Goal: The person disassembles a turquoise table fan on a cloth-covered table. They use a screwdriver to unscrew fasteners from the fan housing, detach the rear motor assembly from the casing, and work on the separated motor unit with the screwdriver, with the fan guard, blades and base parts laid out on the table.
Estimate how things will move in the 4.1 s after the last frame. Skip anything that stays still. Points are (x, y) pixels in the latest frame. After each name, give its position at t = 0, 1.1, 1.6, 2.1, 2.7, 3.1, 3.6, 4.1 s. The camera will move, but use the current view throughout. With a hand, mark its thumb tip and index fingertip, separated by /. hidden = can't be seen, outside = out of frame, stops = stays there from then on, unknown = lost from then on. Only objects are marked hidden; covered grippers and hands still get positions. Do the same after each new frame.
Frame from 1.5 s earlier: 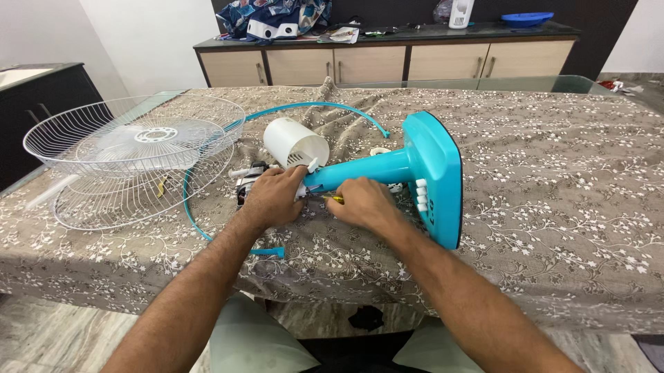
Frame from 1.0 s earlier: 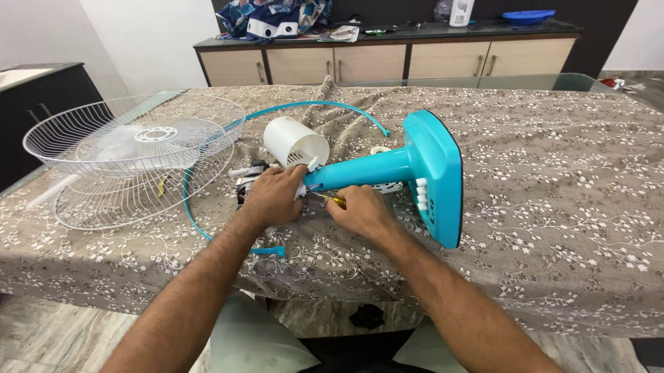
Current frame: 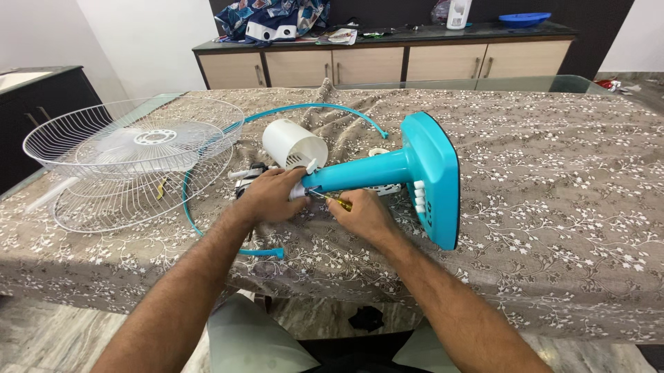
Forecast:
yellow-handled screwdriver: (338, 202) (334, 196) (327, 192) (329, 191) (329, 190) (329, 195) (328, 196) hidden
left hand: (307, 202)/(304, 168) (305, 199)/(303, 169) (306, 199)/(303, 169) (305, 199)/(302, 170) (306, 200)/(303, 169) (301, 205)/(301, 167) (293, 211)/(296, 173) (293, 209)/(294, 173)
right hand: (330, 203)/(344, 216) (327, 198)/(342, 202) (322, 197)/(343, 199) (324, 197)/(346, 196) (329, 194)/(345, 193) (323, 201)/(339, 199) (324, 204)/(337, 202) (336, 189)/(339, 187)

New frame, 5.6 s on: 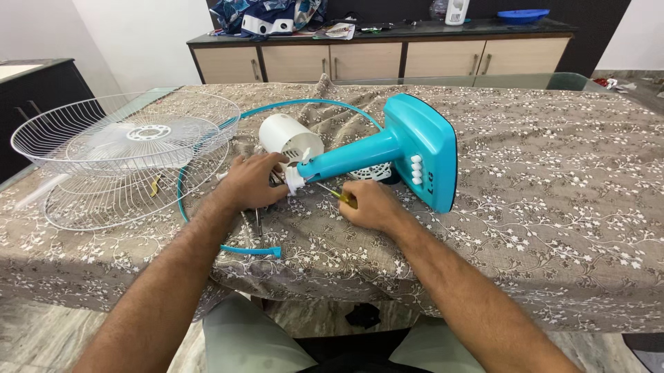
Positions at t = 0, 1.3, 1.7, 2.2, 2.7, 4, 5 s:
yellow-handled screwdriver: (343, 197) (349, 184) stops
left hand: (286, 191)/(282, 162) (311, 154)/(310, 148) (309, 171)/(309, 166) (309, 158)/(308, 150) (308, 157)/(315, 150) (314, 156)/(311, 142) (309, 160)/(310, 152)
right hand: (344, 205)/(351, 203) (342, 188)/(349, 190) stops

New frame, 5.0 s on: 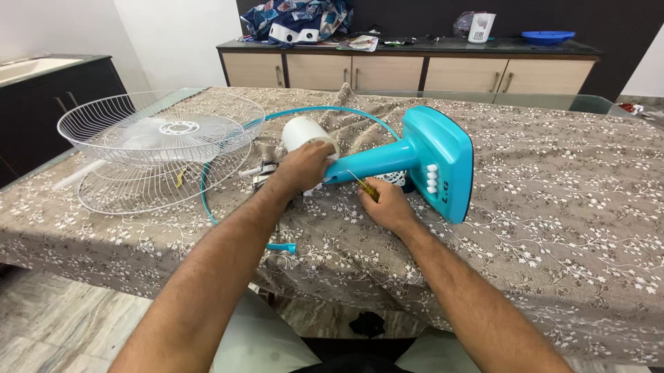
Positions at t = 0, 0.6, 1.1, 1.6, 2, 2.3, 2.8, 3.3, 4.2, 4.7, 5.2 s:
left hand: (328, 162)/(329, 155) (328, 160)/(323, 154) (311, 164)/(339, 164) (334, 162)/(337, 160) (323, 163)/(321, 155) (326, 152)/(331, 153) (326, 161)/(329, 148) (332, 159)/(329, 154) (336, 154)/(320, 158) (338, 170)/(331, 161) (330, 151)/(315, 158)

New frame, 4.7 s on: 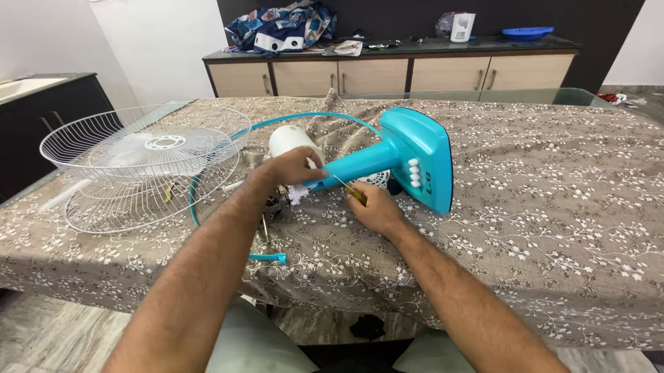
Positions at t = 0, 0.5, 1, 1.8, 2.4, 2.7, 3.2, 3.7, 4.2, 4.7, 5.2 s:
yellow-handled screwdriver: (353, 192) (351, 189) (356, 186) (357, 187) (357, 187) (357, 189) (356, 189) (356, 188) (361, 189) (345, 183) (343, 180)
left hand: (324, 175)/(318, 167) (316, 157)/(301, 165) (319, 162)/(312, 165) (310, 159)/(308, 161) (313, 166)/(307, 164) (313, 170)/(311, 174) (313, 171)/(306, 166) (315, 149)/(302, 169) (314, 174)/(307, 165) (307, 165)/(305, 162) (308, 166)/(296, 171)
right hand: (348, 196)/(352, 199) (347, 196)/(352, 199) (350, 190)/(355, 193) (349, 192)/(354, 194) (350, 192)/(355, 196) (349, 193)/(356, 196) (348, 193)/(356, 196) (349, 193)/(351, 194) (349, 191)/(351, 189) (341, 184)/(338, 159) (335, 192)/(338, 159)

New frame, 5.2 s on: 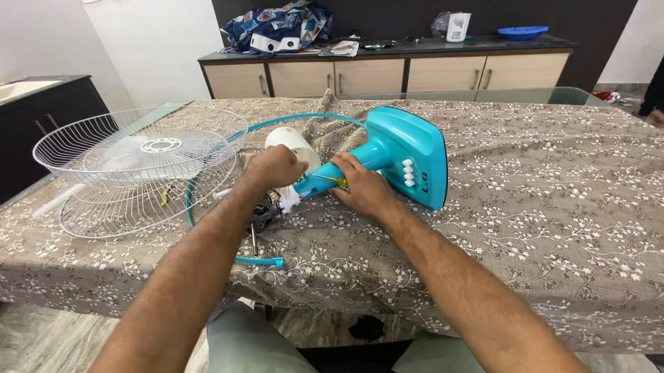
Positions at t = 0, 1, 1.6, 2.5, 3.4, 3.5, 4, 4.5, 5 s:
yellow-handled screwdriver: (338, 181) (337, 180) (336, 180) (337, 184) (321, 198) (319, 200) (324, 201) (316, 198) (316, 197)
small white tilt knob: hidden (301, 168) (289, 154) hidden hidden hidden hidden hidden hidden
left hand: (304, 167)/(292, 173) (305, 172)/(307, 162) (297, 157)/(298, 153) (298, 201)/(293, 179) (296, 192)/(289, 173) stops
right hand: (331, 193)/(333, 160) (330, 192)/(333, 159) (331, 193)/(332, 162) (338, 188)/(327, 160) (318, 179)/(325, 178) (316, 203)/(319, 201) (319, 202)/(326, 211) (316, 200)/(324, 217) (316, 199)/(325, 218)

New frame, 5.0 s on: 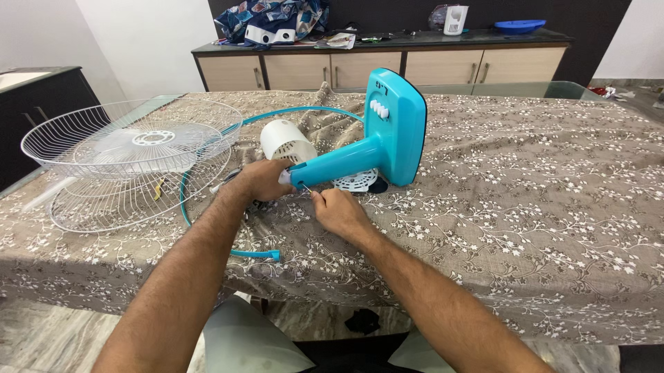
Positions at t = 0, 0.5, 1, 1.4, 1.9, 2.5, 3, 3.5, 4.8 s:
right hand: (314, 194)/(323, 214) (309, 193)/(312, 213) (312, 198)/(320, 202) (311, 198)/(321, 196) (309, 194)/(323, 204) (308, 200)/(320, 205) (309, 193)/(319, 200) (306, 191)/(316, 204) (306, 196)/(314, 198)

